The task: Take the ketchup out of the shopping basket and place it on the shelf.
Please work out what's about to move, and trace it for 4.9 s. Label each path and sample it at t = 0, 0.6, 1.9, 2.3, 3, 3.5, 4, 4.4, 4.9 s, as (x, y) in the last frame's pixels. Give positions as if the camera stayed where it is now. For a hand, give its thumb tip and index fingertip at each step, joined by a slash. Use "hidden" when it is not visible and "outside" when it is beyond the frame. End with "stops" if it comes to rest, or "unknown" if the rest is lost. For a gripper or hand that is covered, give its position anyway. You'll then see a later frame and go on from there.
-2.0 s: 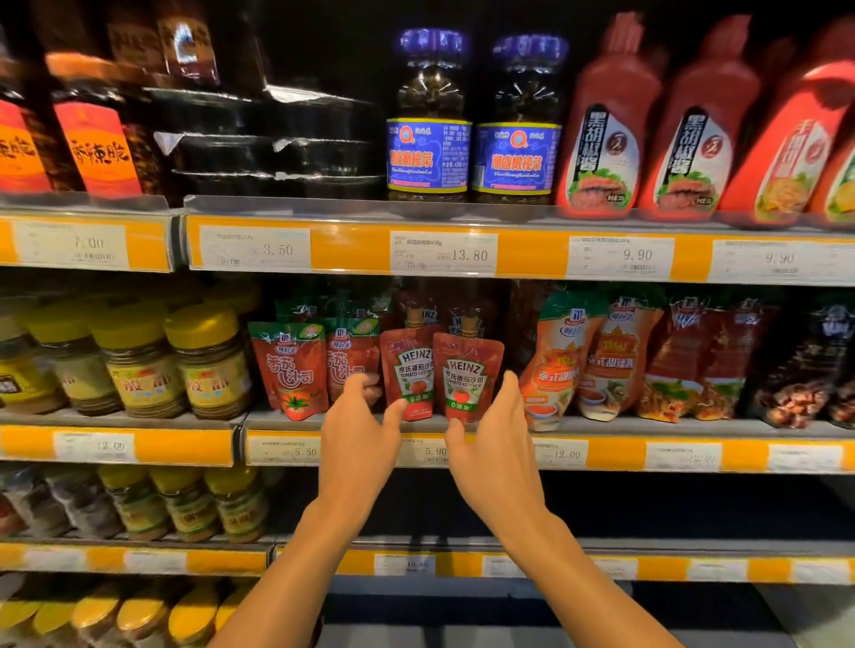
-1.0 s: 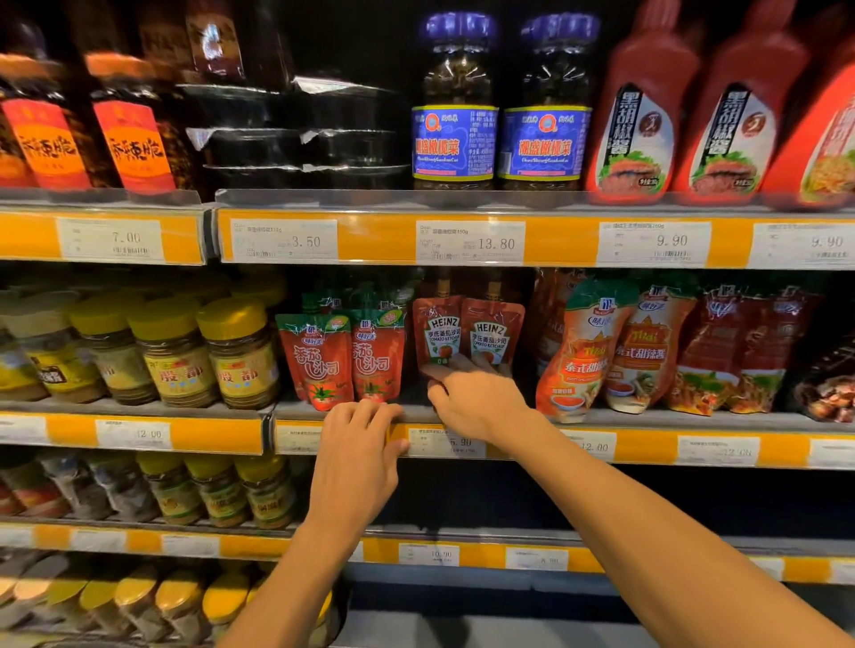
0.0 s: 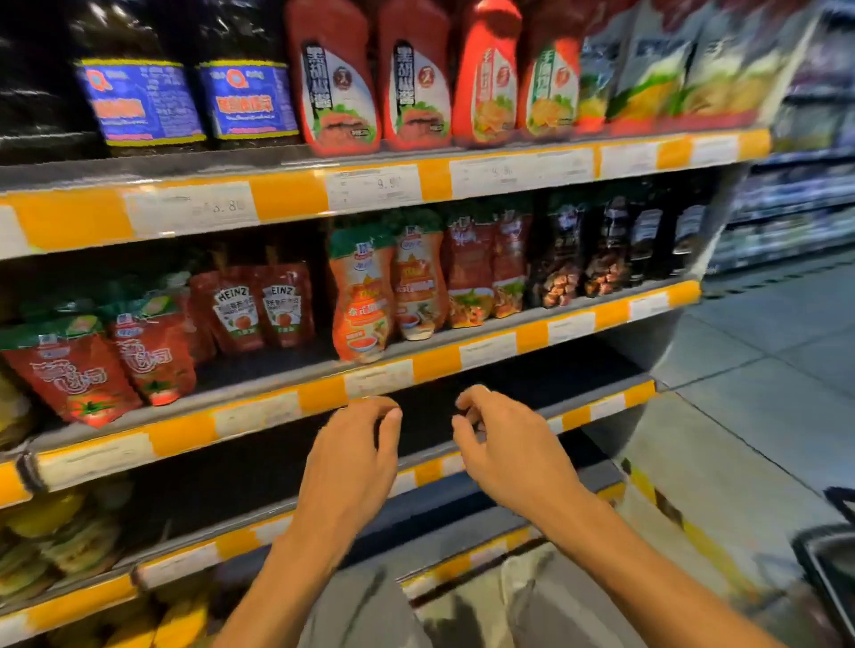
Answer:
red Heinz ketchup pouch: hidden hidden outside outside outside (791, 415) (309, 376) (191, 350) (212, 340)
red Heinz ketchup pouch: hidden outside outside outside outside outside (430, 378) (276, 347) (266, 330)
left hand: (395, 408)/(400, 402) outside outside outside outside (786, 450)/(747, 414) (332, 397)/(298, 366) (220, 371)/(182, 349) (233, 355)/(198, 359)
right hand: (452, 413)/(455, 402) outside outside outside outside outside (424, 401)/(427, 370) (281, 364)/(286, 340) (276, 336)/(283, 323)

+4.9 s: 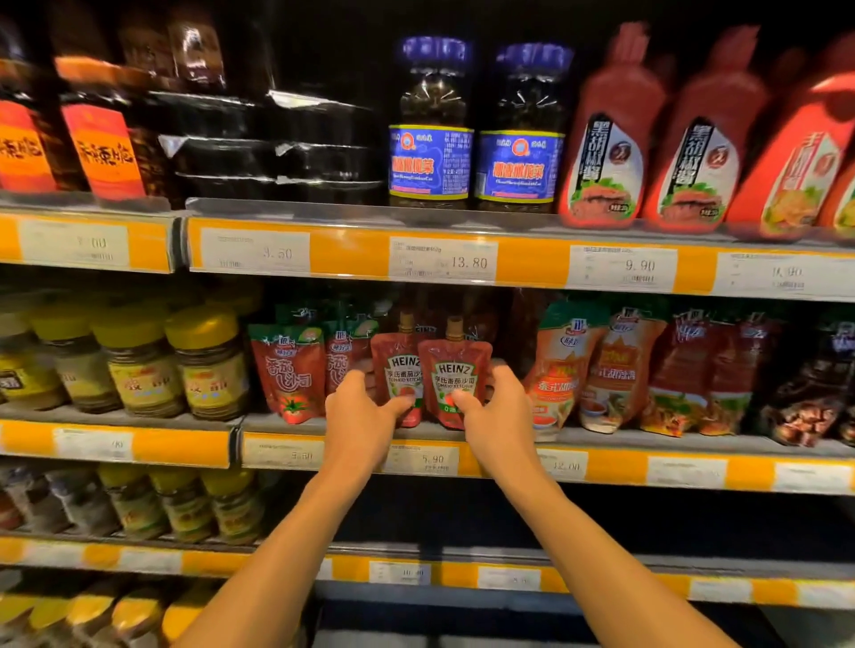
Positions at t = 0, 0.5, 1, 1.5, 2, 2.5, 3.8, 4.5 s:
red Heinz ketchup pouch: (402, 377) (405, 380) (403, 376) (411, 360) (410, 349) stops
red Heinz ketchup pouch: (454, 382) (460, 385) (460, 381) (461, 364) (460, 354) stops
left hand: (410, 392)/(383, 390) (405, 405)/(381, 393) (371, 460)/(363, 426) (370, 460)/(364, 426) (370, 460)/(363, 427) (409, 460)/(403, 433) outside outside
right hand: (454, 386)/(466, 376) (458, 407)/(490, 373) (394, 436)/(382, 399) (399, 408)/(393, 390) (399, 399)/(391, 382) (468, 466)/(463, 443) outside outside

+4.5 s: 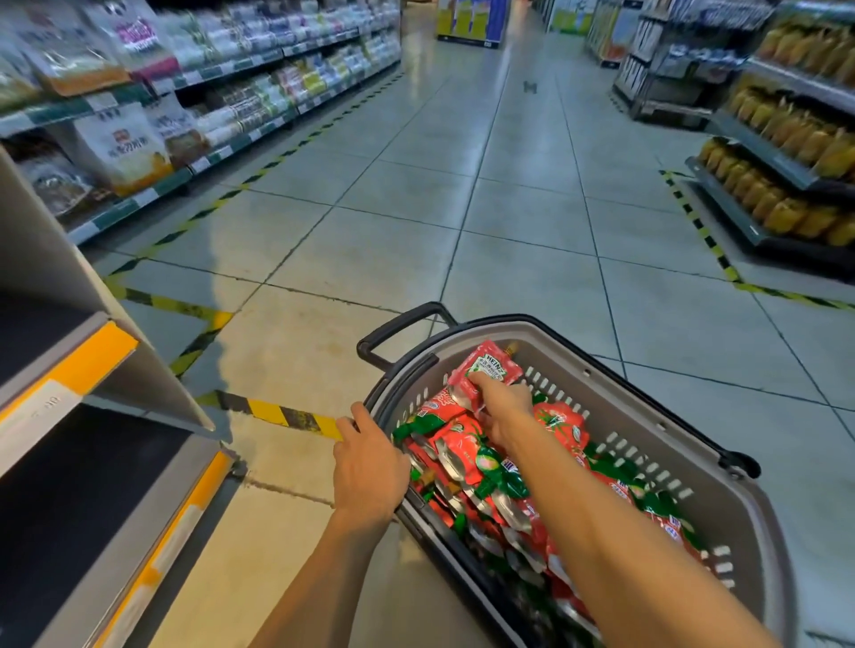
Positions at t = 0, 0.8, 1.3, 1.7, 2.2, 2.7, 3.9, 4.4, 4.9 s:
red Heinz ketchup pouch: (485, 373) (214, 514) hidden hidden hidden hidden hidden hidden hidden
red ketchup pouch with green top: hidden hidden hidden hidden hidden hidden (644, 544) (601, 522) (580, 527)
red ketchup pouch with green top: hidden hidden hidden hidden hidden hidden (583, 461) (552, 441) (550, 451)
left hand: (394, 448)/(361, 407) outside unknown
right hand: (463, 380)/(480, 391) (176, 571)/(219, 490) unknown

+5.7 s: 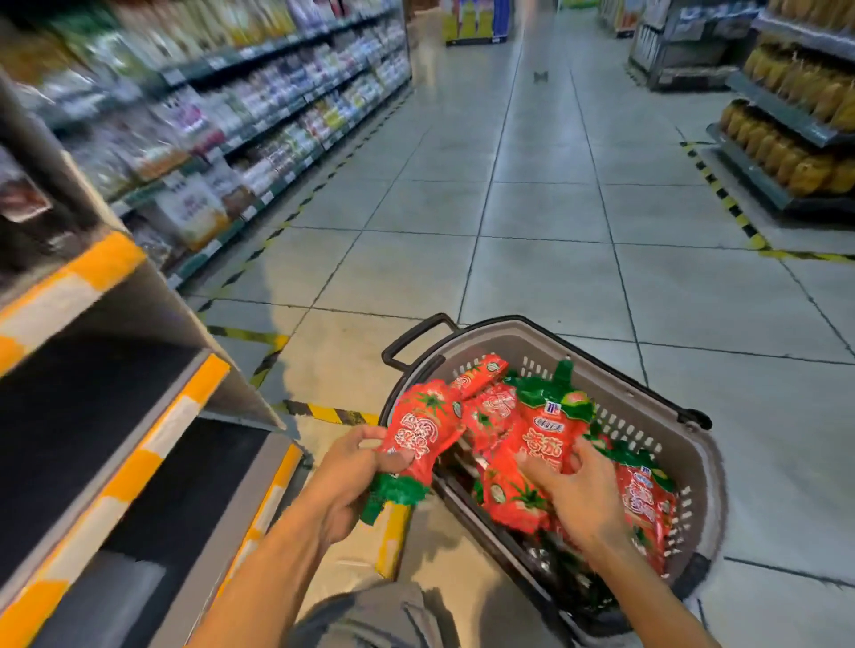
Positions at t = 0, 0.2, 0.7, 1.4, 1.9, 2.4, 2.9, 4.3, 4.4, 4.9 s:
red ketchup pouch with green top: (534, 446) (457, 440) outside hidden hidden hidden hidden hidden hidden hidden
red ketchup pouch with green top: (415, 441) (316, 472) hidden hidden hidden hidden hidden hidden hidden hidden
left hand: (413, 465)/(397, 443) (318, 507)/(304, 473) outside unknown
right hand: (517, 460)/(532, 447) (436, 457)/(448, 430) outside unknown

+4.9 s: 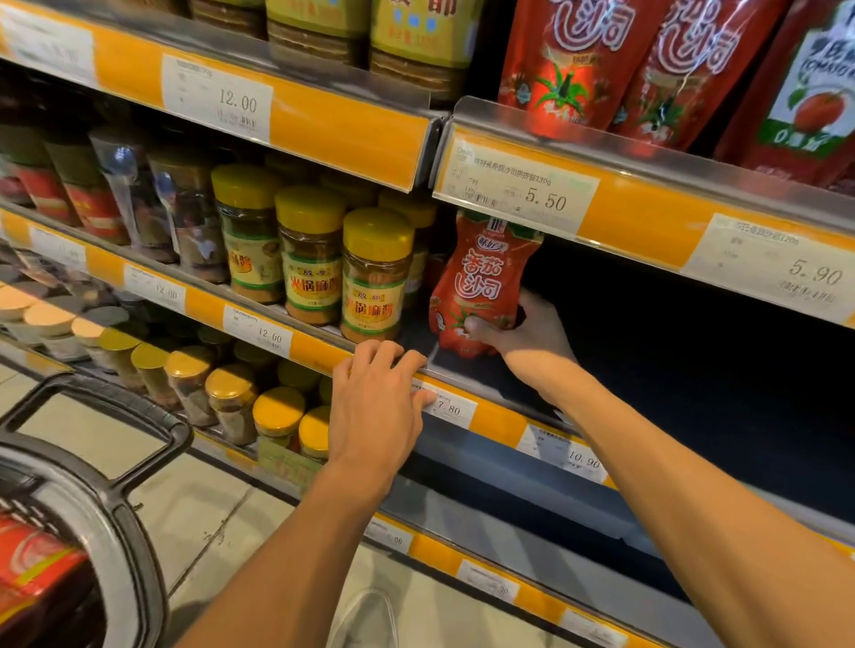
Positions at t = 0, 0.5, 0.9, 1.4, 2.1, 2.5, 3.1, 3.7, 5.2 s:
red ketchup pouch with green top: (481, 283) (489, 270) (490, 266) (498, 248) (511, 275) stops
left hand: (433, 386)/(421, 357) (435, 383)/(421, 351) (435, 389)/(419, 356) (432, 388)/(417, 355) (471, 383)/(453, 352) outside unknown
right hand: (462, 322)/(487, 292) (474, 306)/(498, 276) (456, 349)/(446, 321) (451, 314)/(458, 287) (534, 389)/(534, 374) outside unknown

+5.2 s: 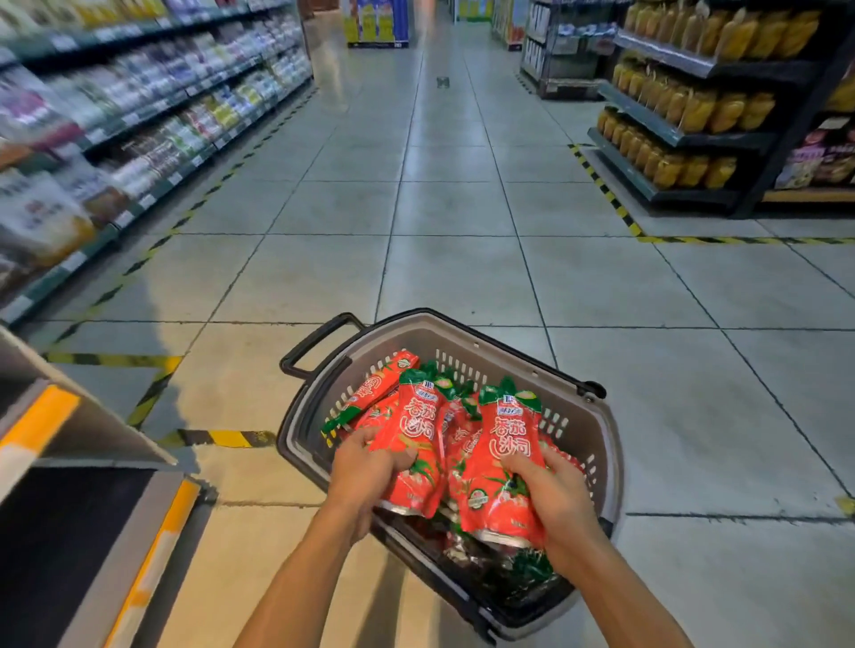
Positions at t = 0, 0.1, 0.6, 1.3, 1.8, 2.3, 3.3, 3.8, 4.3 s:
red ketchup pouch with green top: (413, 441) (358, 439) hidden hidden hidden hidden hidden hidden hidden
red ketchup pouch with green top: (505, 464) (470, 459) outside hidden hidden hidden hidden hidden hidden
left hand: (417, 457)/(394, 436) (365, 465)/(353, 445) outside unknown
right hand: (496, 461)/(505, 449) (462, 460)/(469, 444) outside unknown

